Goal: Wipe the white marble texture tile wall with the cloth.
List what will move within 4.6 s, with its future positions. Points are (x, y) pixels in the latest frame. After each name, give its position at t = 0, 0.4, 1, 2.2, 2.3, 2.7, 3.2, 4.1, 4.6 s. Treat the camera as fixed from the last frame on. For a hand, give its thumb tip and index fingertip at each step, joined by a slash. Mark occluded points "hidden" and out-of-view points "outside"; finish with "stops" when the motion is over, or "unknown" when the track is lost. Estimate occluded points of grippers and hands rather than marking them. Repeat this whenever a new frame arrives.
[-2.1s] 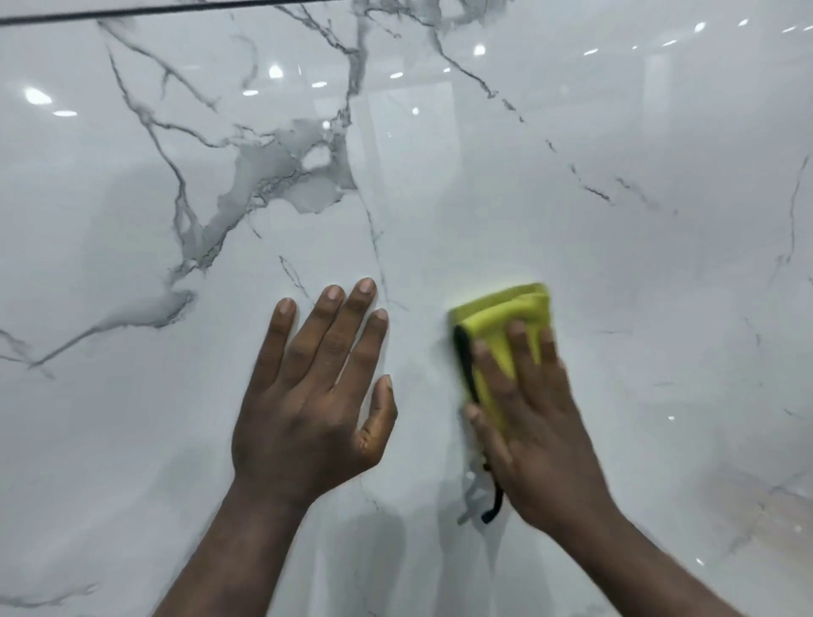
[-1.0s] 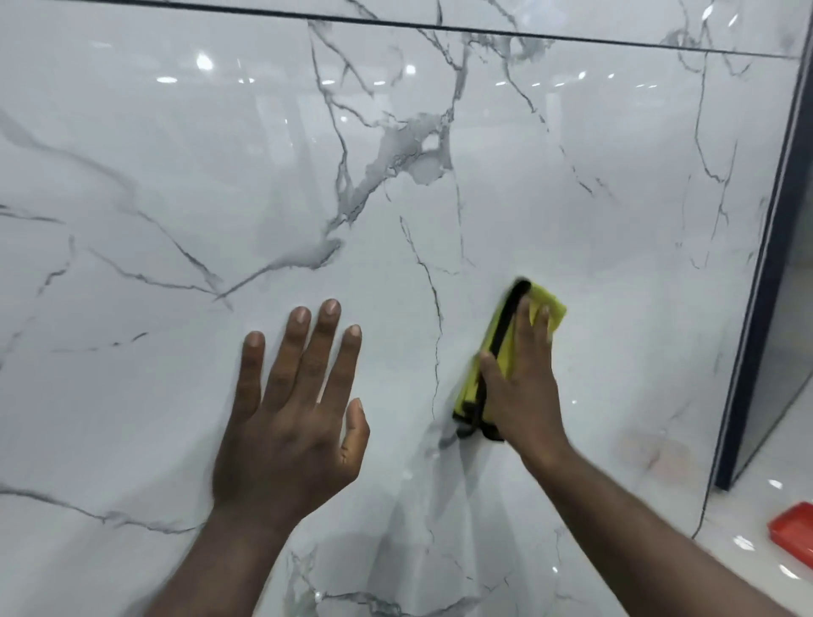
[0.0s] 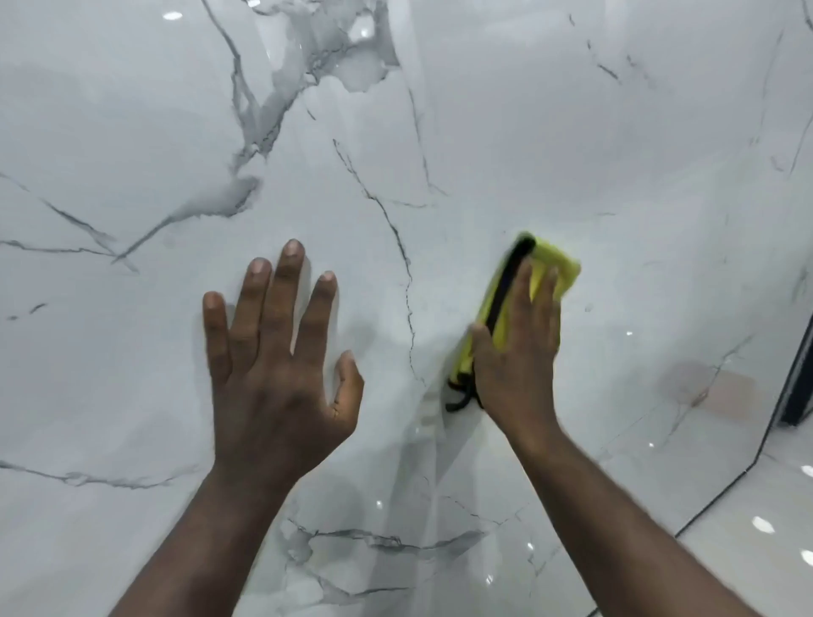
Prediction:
yellow cloth with black trim: (513, 315) (528, 389) (554, 343) (547, 376) (540, 357) (517, 401) (398, 318) (273, 380) (428, 508)
left hand: (328, 344)/(304, 273) (383, 363)/(399, 315) (389, 367)/(407, 316) (394, 368)/(405, 315) (393, 369)/(404, 315) (398, 368)/(407, 315) (240, 413)/(220, 357) (172, 485)/(138, 435) (277, 500)/(272, 446)
right hand: (481, 328)/(531, 261) (505, 386)/(557, 339) (524, 345)/(574, 297) (527, 376)/(583, 333) (514, 370)/(568, 320) (496, 400)/(544, 353) (376, 364)/(373, 287) (282, 454)/(278, 388) (418, 505)/(463, 462)

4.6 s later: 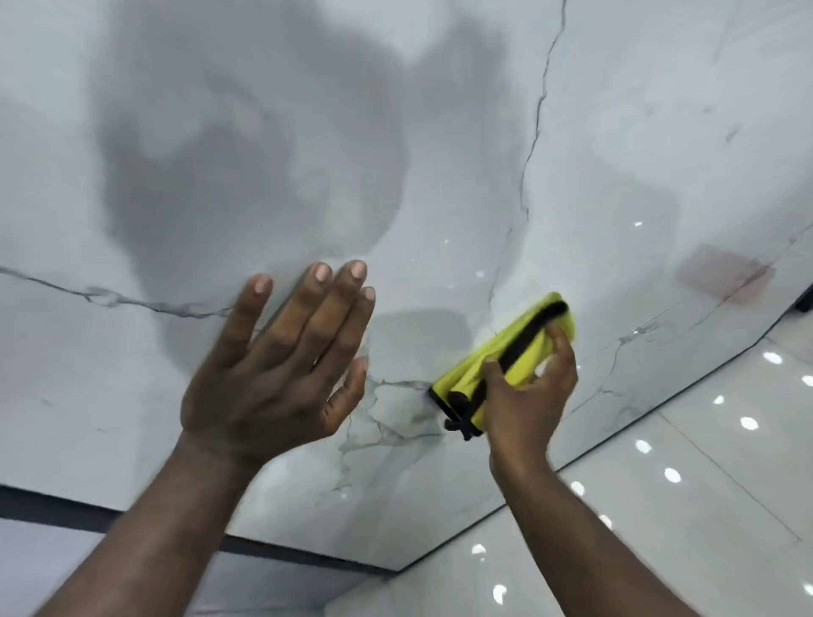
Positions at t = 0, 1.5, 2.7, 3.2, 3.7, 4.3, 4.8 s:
yellow cloth with black trim: (503, 361) (346, 210) outside outside outside (215, 532) (254, 532)
left hand: (348, 343)/(349, 276) (193, 368)/(154, 284) outside outside outside (48, 510)/(12, 469) (155, 491)/(155, 460)
right hand: (490, 358)/(549, 315) (340, 289)/(312, 176) outside outside outside (203, 531)/(241, 489) (247, 530)/(306, 506)

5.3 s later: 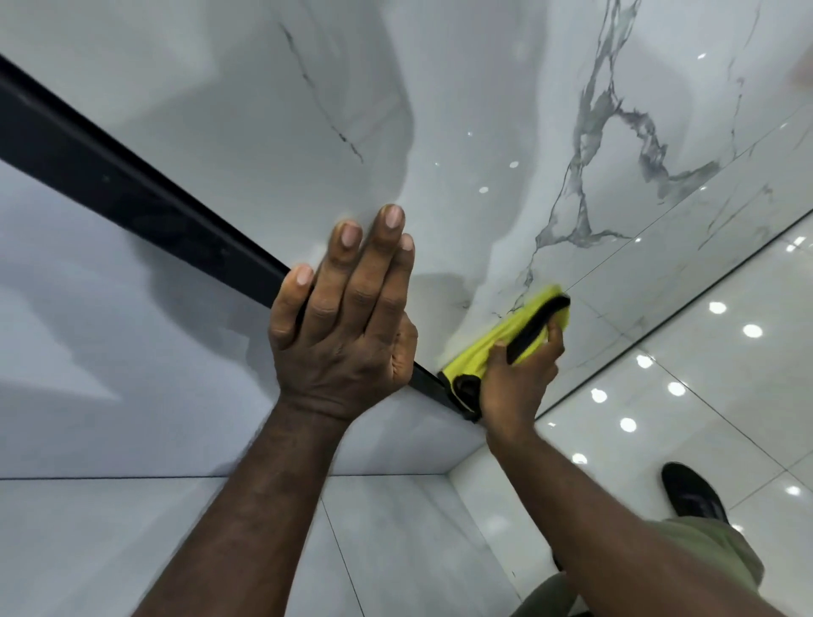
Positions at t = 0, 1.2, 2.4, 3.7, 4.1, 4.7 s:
yellow cloth with black trim: (506, 347) (681, 11) (646, 161) (634, 242) (652, 215) (763, 60)
left hand: (372, 292)/(386, 228) (419, 52)/outside (446, 61)/outside (626, 49)/outside (612, 55)/outside (627, 49)/outside
right hand: (501, 348)/(549, 324) (605, 94)/outside (623, 141)/(724, 51) (644, 234)/(683, 214) (669, 213)/(707, 191) (788, 37)/outside

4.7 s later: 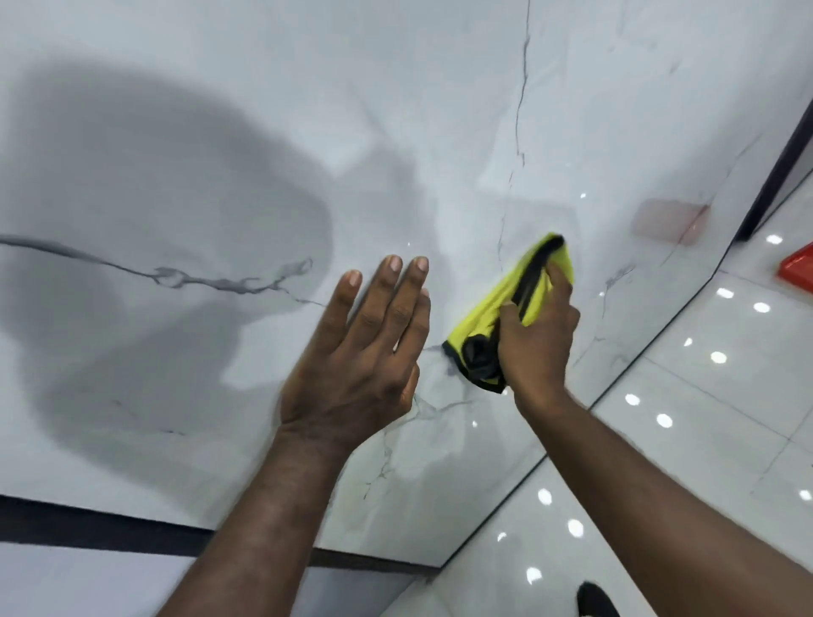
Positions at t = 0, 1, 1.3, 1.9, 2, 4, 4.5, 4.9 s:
yellow cloth with black trim: (511, 314) (559, 194) (582, 190) (536, 342) (545, 364) (622, 244) (585, 304) (597, 309)
left hand: (397, 337)/(413, 279) (424, 206)/(412, 183) (474, 218)/(471, 175) (491, 277)/(497, 249) (491, 276)/(495, 249) (580, 152)/(607, 93) unknown
right hand: (519, 306)/(555, 262) (560, 176)/(606, 111) (578, 201)/(622, 152) (544, 341)/(571, 320) (548, 350)/(570, 334) (628, 223)/(651, 218) (592, 298)/(615, 289) (600, 289)/(619, 283)

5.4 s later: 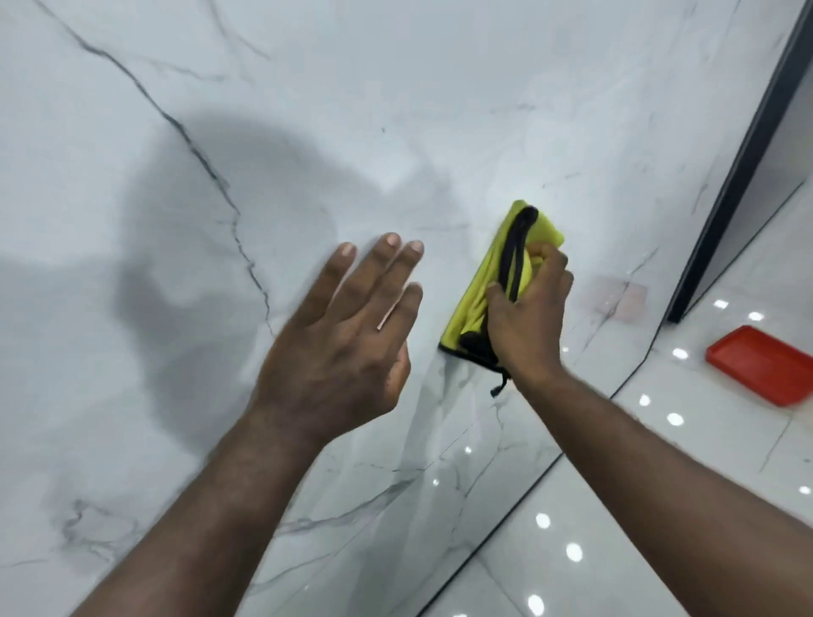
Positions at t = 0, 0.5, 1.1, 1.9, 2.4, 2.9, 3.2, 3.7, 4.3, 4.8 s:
yellow cloth with black trim: (500, 284) (522, 208) (556, 254) (526, 377) (558, 313) (610, 193) (614, 169) (618, 190) (586, 310) (620, 266)
left hand: (388, 321)/(396, 270) (386, 290)/(384, 224) (485, 240)/(479, 189) (493, 297)/(501, 274) (499, 299)/(505, 274) (532, 192)/(530, 139) (534, 178)/(532, 130) (595, 171)/(591, 137) (581, 212)/(595, 178) (584, 212)/(596, 181)
right hand: (504, 287)/(532, 251) (512, 202)/(542, 141) (553, 232)/(588, 212) (532, 370)/(553, 359) (561, 303)/(584, 288) (605, 188)/(632, 145) (617, 150)/(649, 109) (627, 201)/(650, 176) (592, 312)/(607, 305) (627, 259)/(641, 251)

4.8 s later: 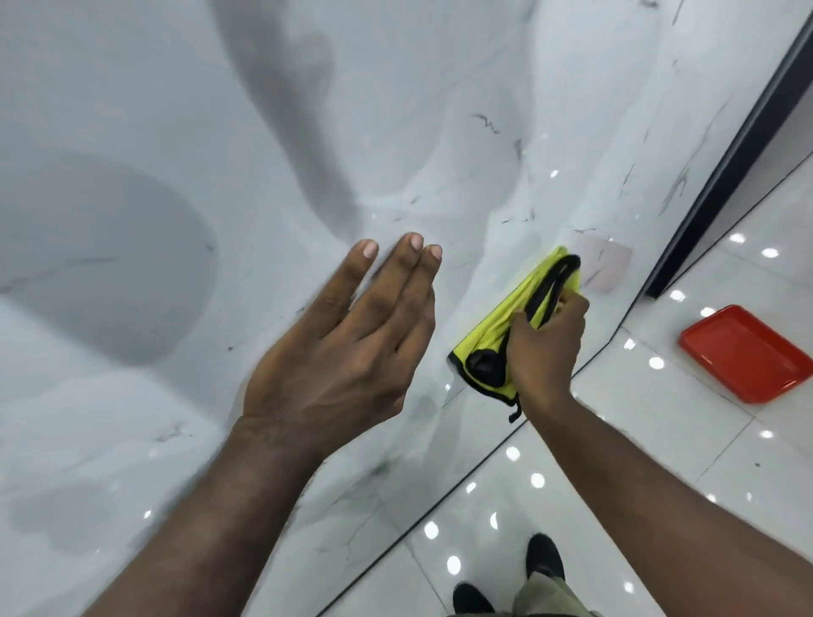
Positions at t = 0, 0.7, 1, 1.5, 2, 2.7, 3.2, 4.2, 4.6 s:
yellow cloth with black trim: (517, 326) (501, 154) (548, 129) (581, 252) (571, 307) (653, 88) (682, 99) (622, 262) (671, 179)
left hand: (390, 318)/(411, 266) (322, 288)/(348, 207) (413, 235)/(434, 148) (510, 204)/(545, 134) (509, 204)/(549, 143) (528, 177)/(547, 90) (576, 153)/(593, 71) (600, 145)/(643, 69) (601, 147)/(643, 73)
right hand: (524, 319)/(551, 303) (515, 166)/(560, 85) (550, 162)/(596, 84) (589, 244)/(624, 226) (572, 305)/(598, 295) (660, 108)/(722, 31) (705, 68)/(772, 5) (636, 252)/(656, 238) (680, 173)/(712, 145)

